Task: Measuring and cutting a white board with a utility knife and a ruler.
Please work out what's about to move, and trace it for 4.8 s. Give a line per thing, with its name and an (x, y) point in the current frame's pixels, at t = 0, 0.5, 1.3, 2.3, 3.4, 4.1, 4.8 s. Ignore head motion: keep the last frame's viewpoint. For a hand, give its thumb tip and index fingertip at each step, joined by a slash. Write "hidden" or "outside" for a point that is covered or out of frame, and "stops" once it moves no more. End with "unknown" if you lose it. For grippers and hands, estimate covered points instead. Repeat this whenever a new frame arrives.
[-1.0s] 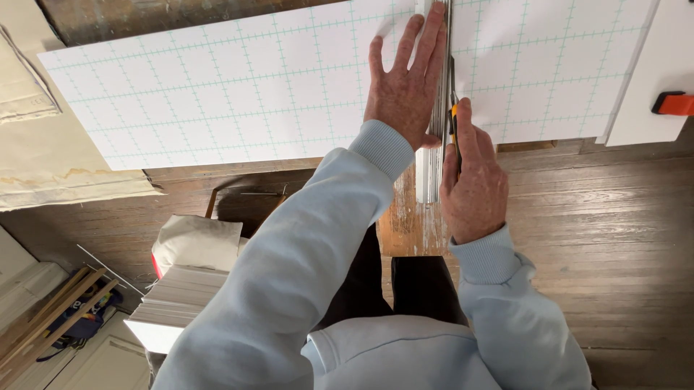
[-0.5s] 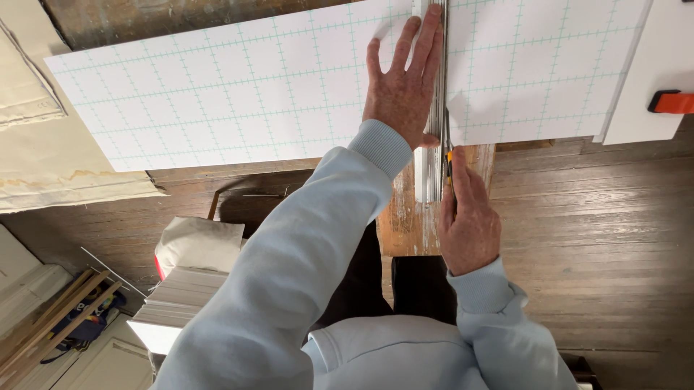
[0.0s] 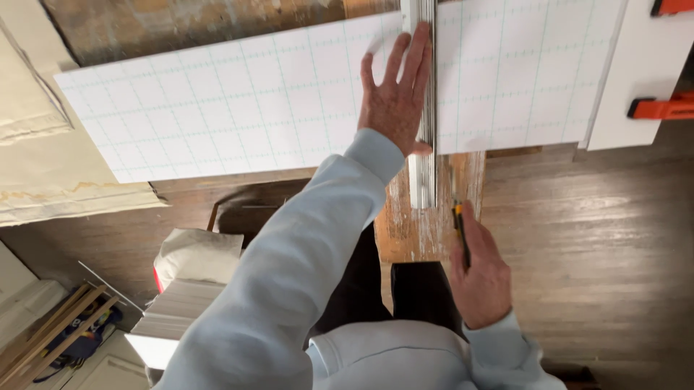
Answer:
yellow and black utility knife: (460, 220) (452, 74) (437, 73) (436, 172) (444, 71) (436, 82) (433, 160)
right hand: (454, 233)/(467, 197) (448, 100)/(466, 46) (438, 102)/(451, 51) (436, 202)/(446, 164) (442, 100)/(458, 46) (438, 112)/(449, 65) (432, 190)/(439, 150)

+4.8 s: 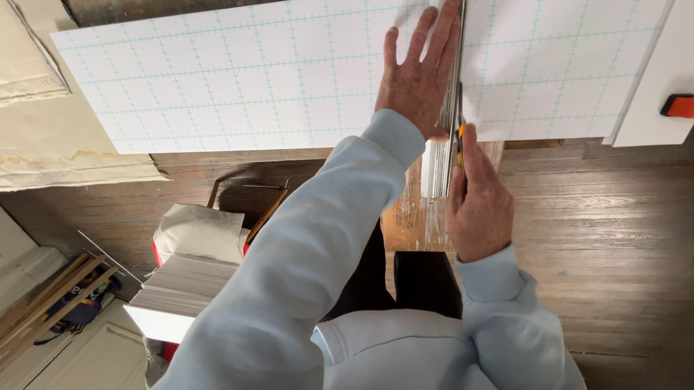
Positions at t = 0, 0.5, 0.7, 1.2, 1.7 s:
yellow and black utility knife: (461, 136) (474, 226) (485, 134) (475, 38) (472, 53)
right hand: (456, 169)/(470, 126) (467, 245)/(480, 208) (477, 163)/(501, 120) (473, 69)/(492, 10) (469, 89)/(487, 34)

